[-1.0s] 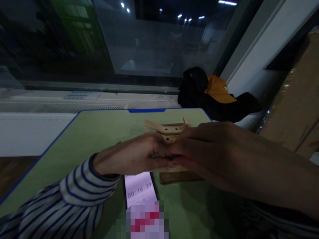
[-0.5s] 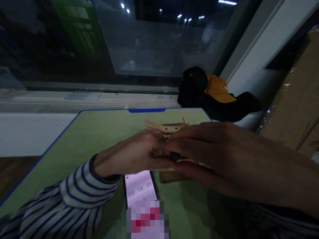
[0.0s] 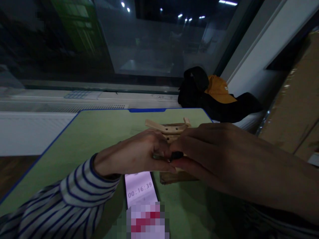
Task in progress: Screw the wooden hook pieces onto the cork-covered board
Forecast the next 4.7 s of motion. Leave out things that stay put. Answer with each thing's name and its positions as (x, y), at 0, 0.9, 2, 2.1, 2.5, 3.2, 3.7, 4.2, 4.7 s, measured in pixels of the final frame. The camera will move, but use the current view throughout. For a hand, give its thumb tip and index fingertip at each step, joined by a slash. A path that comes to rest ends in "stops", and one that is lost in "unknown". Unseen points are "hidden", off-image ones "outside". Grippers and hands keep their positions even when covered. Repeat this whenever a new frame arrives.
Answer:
black screwdriver: (176, 156) hidden (172, 158) (174, 155) (174, 157) (170, 162) (160, 179) (161, 176) (169, 157)
left hand: (179, 168)/(175, 167) (180, 170)/(181, 170) (180, 170)/(179, 166) (181, 167)/(180, 164) (178, 169)/(177, 175) (175, 168)/(174, 162) (149, 181)/(170, 162) (153, 178)/(174, 162) (175, 167)/(174, 170)
right hand: (180, 163)/(172, 152) (185, 165)/(178, 169) (182, 160)/(175, 155) (181, 161)/(174, 155) (183, 160)/(176, 159) (208, 173)/(200, 154) (216, 177)/(199, 160) (214, 175)/(198, 159) (209, 167)/(195, 147)

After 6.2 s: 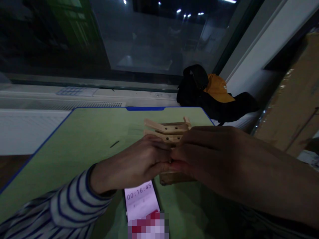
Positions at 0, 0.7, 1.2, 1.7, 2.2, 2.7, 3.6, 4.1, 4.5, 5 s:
black screwdriver: (171, 160) (174, 160) (173, 161) (173, 161) (173, 164) (173, 162) hidden hidden hidden (178, 168)
left hand: (181, 167)/(182, 173) (178, 167)/(176, 174) (181, 169)/(177, 171) (180, 168)/(181, 172) (146, 174)/(149, 157) (150, 177)/(152, 161) (150, 182)/(151, 164) (151, 182)/(152, 164) (150, 181)/(149, 165) (151, 178)/(150, 164)
right hand: (180, 164)/(180, 167) (187, 164)/(181, 168) (189, 166)/(184, 178) (183, 167)/(173, 165) (190, 168)/(169, 160) (188, 199)/(175, 165) unknown

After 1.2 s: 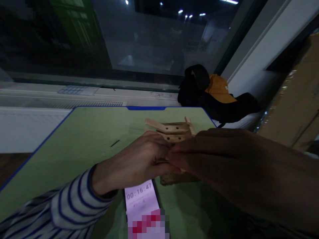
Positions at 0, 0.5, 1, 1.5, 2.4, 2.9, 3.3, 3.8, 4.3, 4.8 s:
black screwdriver: (175, 161) (174, 161) (174, 164) (174, 162) hidden hidden hidden (180, 168) (186, 164) (185, 160)
left hand: (183, 169)/(178, 172) (181, 168)/(182, 172) (146, 174)/(150, 157) (150, 176)/(152, 161) (150, 182)/(152, 164) (151, 181)/(153, 164) (151, 181)/(150, 165) (151, 178)/(151, 163) stops
right hand: (191, 166)/(186, 178) (185, 167)/(175, 165) (192, 168)/(171, 160) (190, 199)/(177, 165) unknown

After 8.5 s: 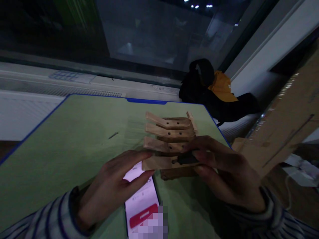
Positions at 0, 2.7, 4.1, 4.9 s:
black screwdriver: (187, 159) (170, 164) (187, 153) (186, 157)
left hand: (149, 172)/(152, 156) (163, 170)/(169, 157) (180, 161)/(179, 162) (179, 162)/(178, 159)
right hand: (194, 169)/(191, 164) (204, 167)/(200, 153) (190, 172)/(178, 143) (194, 175)/(178, 151)

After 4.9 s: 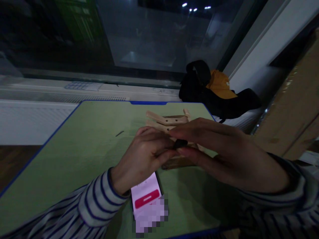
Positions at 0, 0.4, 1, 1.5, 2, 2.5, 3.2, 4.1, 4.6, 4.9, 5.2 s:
left hand: (176, 151)/(175, 149) (177, 153)/(179, 150) (176, 153)/(182, 148) (177, 152)/(179, 149) (178, 154)/(181, 148) (177, 151)/(177, 149) (179, 152)/(179, 146) (180, 152)/(177, 149) (177, 151)/(178, 146) (176, 152)/(179, 149) (177, 153)/(178, 145)
right hand: (183, 154)/(169, 136) (182, 152)/(176, 145) (185, 156)/(179, 144) (185, 157)/(174, 138) (185, 154)/(178, 143) (183, 156)/(170, 134) (184, 148)/(183, 144) (186, 152)/(175, 138) (182, 151)/(178, 141) stops

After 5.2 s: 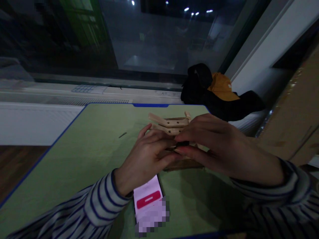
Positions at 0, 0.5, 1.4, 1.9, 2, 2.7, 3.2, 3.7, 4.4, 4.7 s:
black screwdriver: (182, 144) (181, 142) (177, 146) (175, 148) (176, 147) (179, 144) (180, 143) (178, 141) (181, 142) (176, 149)
left hand: (178, 155)/(179, 147) (175, 153)/(181, 149) (171, 153)/(179, 151) (172, 152)/(177, 151) (172, 153)/(178, 152) (173, 152)/(179, 149) (178, 152)/(177, 151) (177, 153)/(178, 148) stops
right hand: (181, 153)/(177, 144) (181, 151)/(177, 142) (180, 147)/(174, 144) (182, 153)/(171, 145) (180, 154)/(172, 146) (182, 153)/(176, 142) (184, 153)/(169, 138) (178, 149)/(174, 143) (181, 150)/(178, 142) (184, 153)/(174, 147)

